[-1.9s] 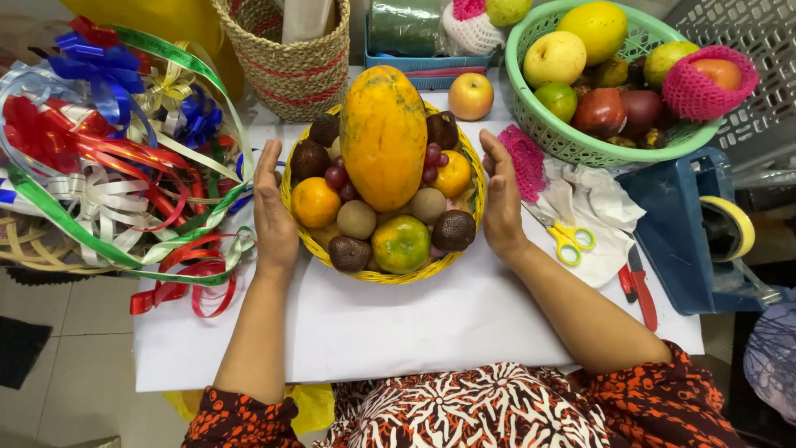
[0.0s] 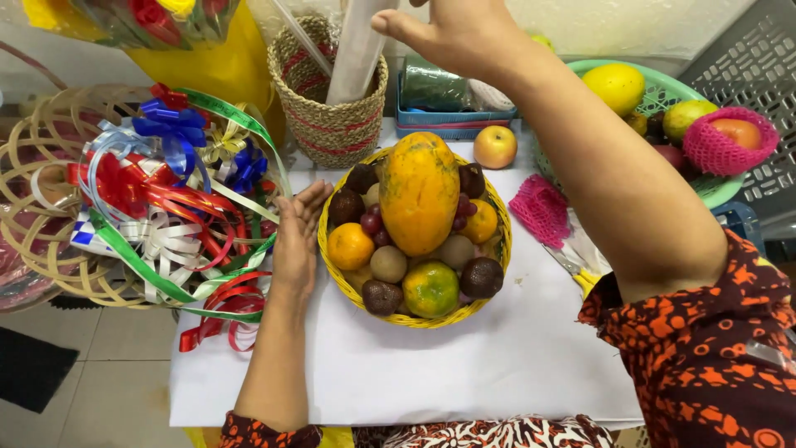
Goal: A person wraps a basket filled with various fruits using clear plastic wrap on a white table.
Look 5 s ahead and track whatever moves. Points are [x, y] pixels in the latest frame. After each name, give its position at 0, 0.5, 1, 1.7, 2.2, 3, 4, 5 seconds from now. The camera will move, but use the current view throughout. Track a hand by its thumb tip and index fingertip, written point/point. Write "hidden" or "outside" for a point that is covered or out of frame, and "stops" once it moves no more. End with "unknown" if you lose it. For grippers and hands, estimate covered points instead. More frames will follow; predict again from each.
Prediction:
roll of clear plastic wrap: [359, 44] hidden hidden [350, 305] [355, 318] [354, 350] [389, 326] [382, 363]
left hand: [278, 198]/[321, 183] [296, 202]/[322, 181] [302, 227]/[309, 191] [384, 342]/[351, 269] [406, 359]/[369, 308] [418, 372]/[401, 320] [443, 379]/[429, 312] [426, 398]/[416, 314]

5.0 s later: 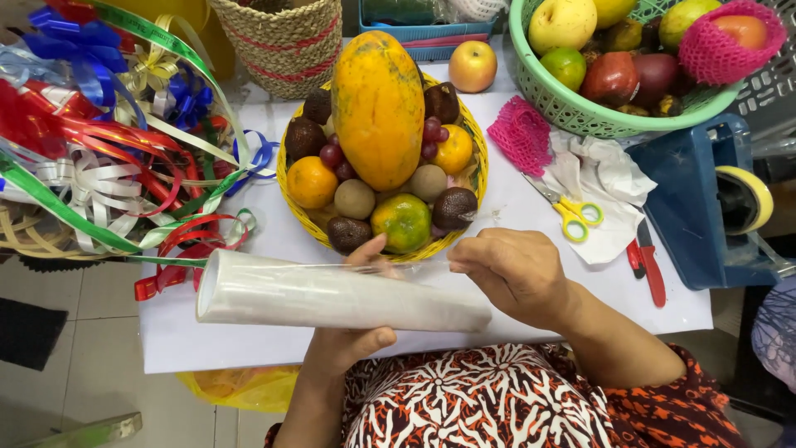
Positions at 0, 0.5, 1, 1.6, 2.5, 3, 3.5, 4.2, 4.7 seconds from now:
roll of clear plastic wrap: [342, 299] [362, 293] [312, 299] [289, 288] [209, 265] [243, 243] [240, 233] [192, 188] [172, 210]
left hand: [388, 330]/[378, 248] [371, 326]/[373, 247] [332, 345]/[354, 278] [311, 340]/[333, 275] [343, 329]/[332, 261] [337, 312]/[321, 237] [328, 303]/[321, 249] [295, 268]/[284, 204] [272, 261]/[260, 211]
right hand: [458, 263]/[455, 255] [461, 240]/[460, 230] [437, 184]/[435, 181] [437, 121]/[440, 125] [570, 150]/[568, 149] [561, 160]/[551, 160] [543, 155]/[532, 153] [529, 134]/[514, 137] [525, 130]/[510, 134]

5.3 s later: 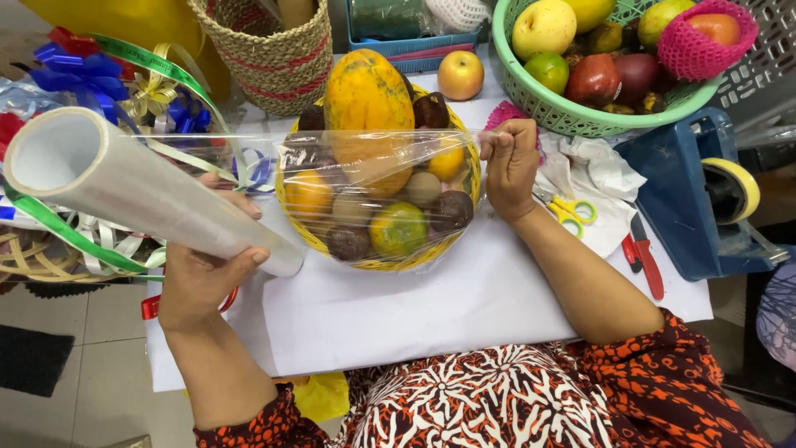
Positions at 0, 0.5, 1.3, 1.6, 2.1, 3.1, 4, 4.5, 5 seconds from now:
roll of clear plastic wrap: [149, 194] [148, 188] [143, 172] [144, 172] [143, 170] [152, 161] [143, 158] stops
left hand: [268, 255]/[219, 182] [256, 245]/[218, 186] [262, 223]/[216, 186] [264, 222]/[215, 185] [267, 221]/[217, 184] [262, 219]/[210, 181] [326, 269]/[302, 252] [360, 265]/[362, 264] [317, 299]/[327, 295]
right hand: [509, 133]/[495, 138] [510, 133]/[497, 139] [491, 127]/[485, 131] [502, 130]/[491, 138] [527, 101]/[505, 110] [457, 151]/[454, 144] [463, 231]/[451, 220] [432, 282]/[397, 294] [386, 264]/[363, 252]

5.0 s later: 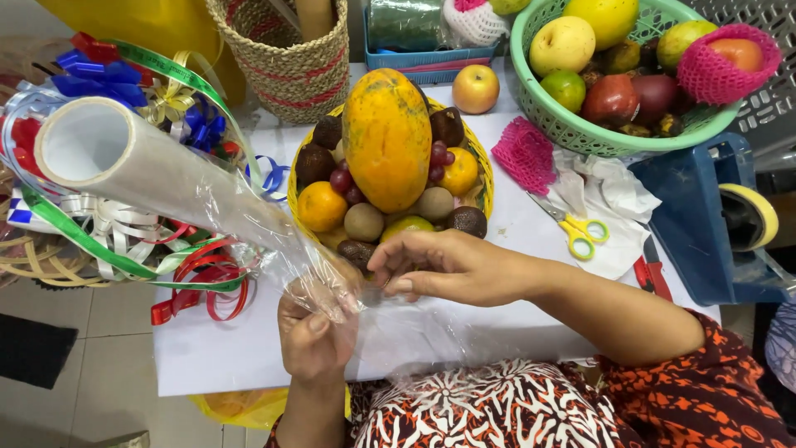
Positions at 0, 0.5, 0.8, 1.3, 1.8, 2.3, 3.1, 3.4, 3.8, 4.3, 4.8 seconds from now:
left hand: [327, 318]/[338, 313] [340, 309]/[357, 301] [336, 312]/[360, 301] [375, 295]/[367, 276] [388, 287]/[386, 281] [386, 289]/[386, 276] [397, 298]/[396, 282] [392, 296]/[398, 285] [373, 299]/[373, 308] [367, 297]/[370, 307] [334, 303]/[366, 290]
right hand: [398, 284]/[374, 269] [381, 271]/[366, 259] [370, 270]/[369, 258] [385, 255]/[381, 246] [383, 260]/[379, 271] [380, 268]/[388, 272] [380, 301]/[388, 295] [381, 303]/[385, 297] [395, 280]/[406, 277] [398, 257]/[392, 256] [385, 293]/[367, 287]

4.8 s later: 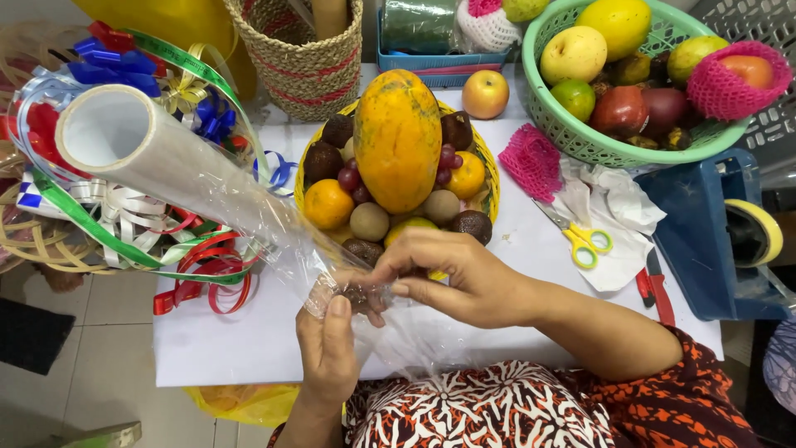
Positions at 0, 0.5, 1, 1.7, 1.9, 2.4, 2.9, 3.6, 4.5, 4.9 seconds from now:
left hand: [341, 297]/[372, 287] [335, 293]/[375, 258] [351, 287]/[370, 236] [353, 287]/[364, 227] [351, 291]/[363, 227] [361, 308]/[375, 247] [334, 263]/[332, 242] [359, 260]/[360, 232] [419, 333]/[432, 316] [400, 320]/[404, 304]
right hand: [393, 289]/[375, 283] [385, 266]/[376, 264] [378, 269]/[366, 269] [385, 270]/[383, 269] [408, 257]/[406, 255] [449, 264]/[437, 255] [480, 222]/[456, 229] [471, 315]/[442, 308] [497, 301]/[481, 282] [471, 310]/[465, 291]

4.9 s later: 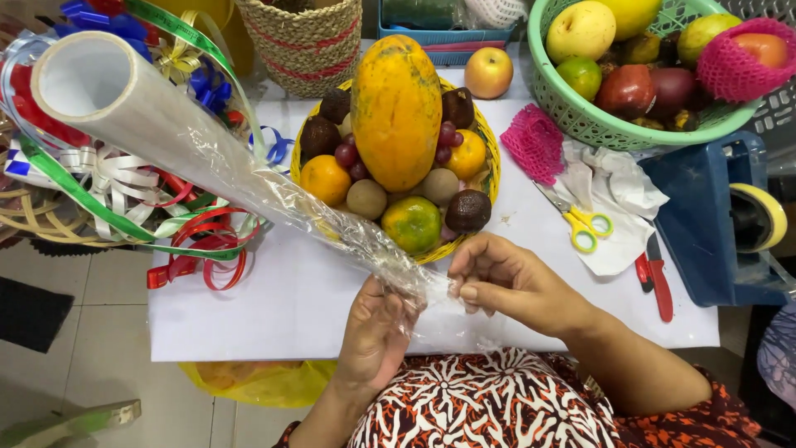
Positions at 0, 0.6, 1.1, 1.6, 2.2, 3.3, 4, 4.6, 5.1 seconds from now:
left hand: [392, 300]/[397, 285] [400, 305]/[394, 302] [362, 296]/[389, 268] [413, 281]/[406, 271] [409, 281]/[411, 262] [402, 281]/[405, 263] [384, 298]/[404, 293] [399, 322]/[404, 294] [371, 267]/[384, 235]
right hand: [464, 291]/[458, 273] [484, 251]/[485, 247] [462, 251]/[450, 248] [440, 262]/[436, 265] [449, 238]/[452, 245] [460, 216]/[461, 217] [461, 206]/[454, 211] [452, 251]/[452, 238] [431, 307]/[419, 290]

